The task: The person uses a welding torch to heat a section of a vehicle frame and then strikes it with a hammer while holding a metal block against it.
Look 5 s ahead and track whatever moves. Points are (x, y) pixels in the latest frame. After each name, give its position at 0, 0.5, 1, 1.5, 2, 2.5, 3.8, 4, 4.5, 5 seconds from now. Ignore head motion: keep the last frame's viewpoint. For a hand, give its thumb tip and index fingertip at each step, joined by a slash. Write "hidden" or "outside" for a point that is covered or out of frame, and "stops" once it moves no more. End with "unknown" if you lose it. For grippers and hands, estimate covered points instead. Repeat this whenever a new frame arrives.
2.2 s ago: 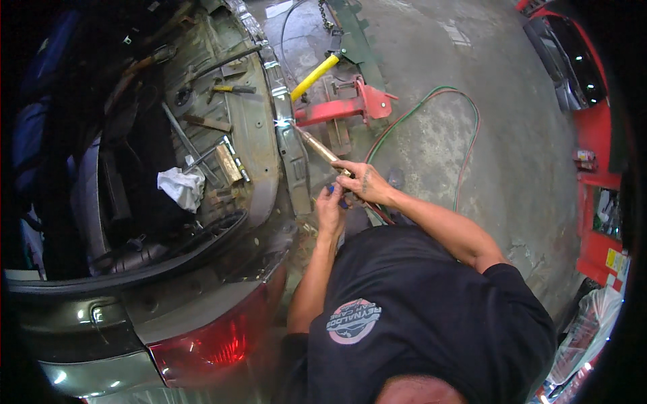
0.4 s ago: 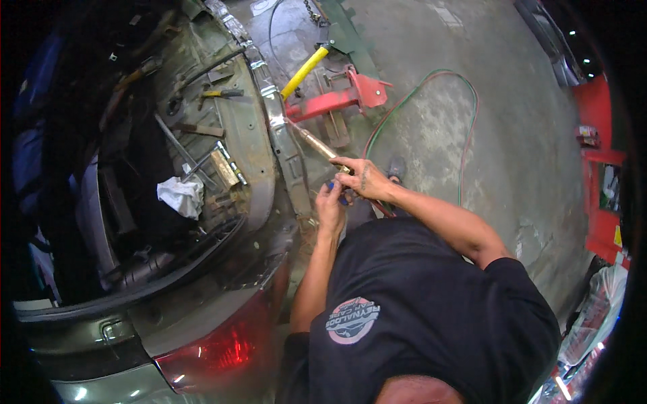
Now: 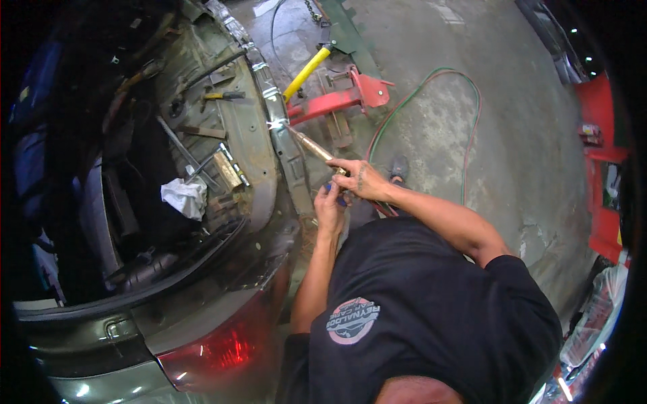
brass welding torch with hoses: (323, 155) (331, 153) (321, 154) (329, 152) (326, 153) (327, 152) (330, 151) (334, 152) (380, 160) (375, 145)
blue lighter: (332, 191) (339, 189) (330, 189) (337, 188) (334, 189) (336, 188) (337, 187) (338, 191) (294, 148) (318, 153)
left hand: (334, 182)/(340, 181) (342, 181)/(347, 180) (332, 182)/(337, 180) (340, 181)/(346, 180) (336, 182)/(342, 180) (339, 181)/(344, 181) (341, 180)/(346, 178) (332, 174)/(337, 171) (270, 147)/(296, 140) (300, 146)/(321, 145)
right hand: (336, 179)/(330, 164) (344, 178)/(339, 161) (335, 178)/(328, 162) (343, 177)/(338, 161) (340, 177)/(333, 161) (341, 178)/(336, 162) (343, 177)/(339, 162) (356, 179)/(349, 163) (432, 191)/(414, 175) (409, 178)/(396, 159)

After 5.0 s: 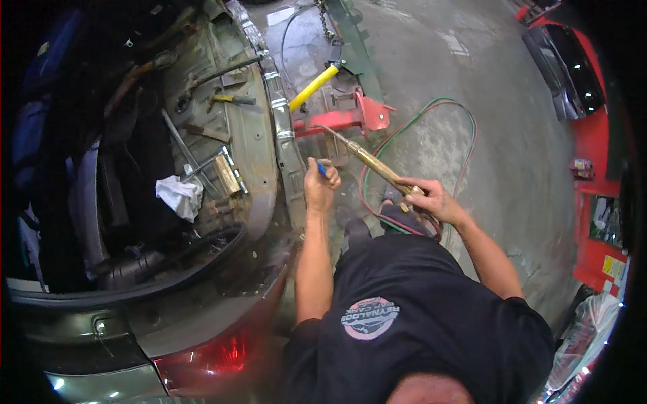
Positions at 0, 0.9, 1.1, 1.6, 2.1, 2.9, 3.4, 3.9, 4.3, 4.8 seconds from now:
brass welding torch with hoses: (379, 168) (379, 173) (374, 166) (340, 166) (336, 166) (334, 165) (331, 166) stops
blue lighter: (321, 169) (316, 166) (338, 181) (342, 200) (343, 203) (342, 204) (340, 203) stops
left hand: (305, 160)/(326, 162) (303, 158)/(321, 161) (325, 168)/(342, 173) (341, 188)/(348, 193) (344, 191)/(350, 192) (347, 197)/(351, 196) (344, 197)/(348, 196) (346, 197)/(350, 196) (345, 197)/(349, 197) (341, 196)/(345, 195)
right hand: (409, 201)/(397, 183) (410, 211)/(399, 191) (392, 207)/(385, 181) (357, 192)/(351, 176) (352, 191)/(344, 176) (353, 191)/(346, 176) (349, 190)/(342, 175) (351, 191)/(343, 176) (350, 191)/(342, 175) (346, 190)/(339, 174)

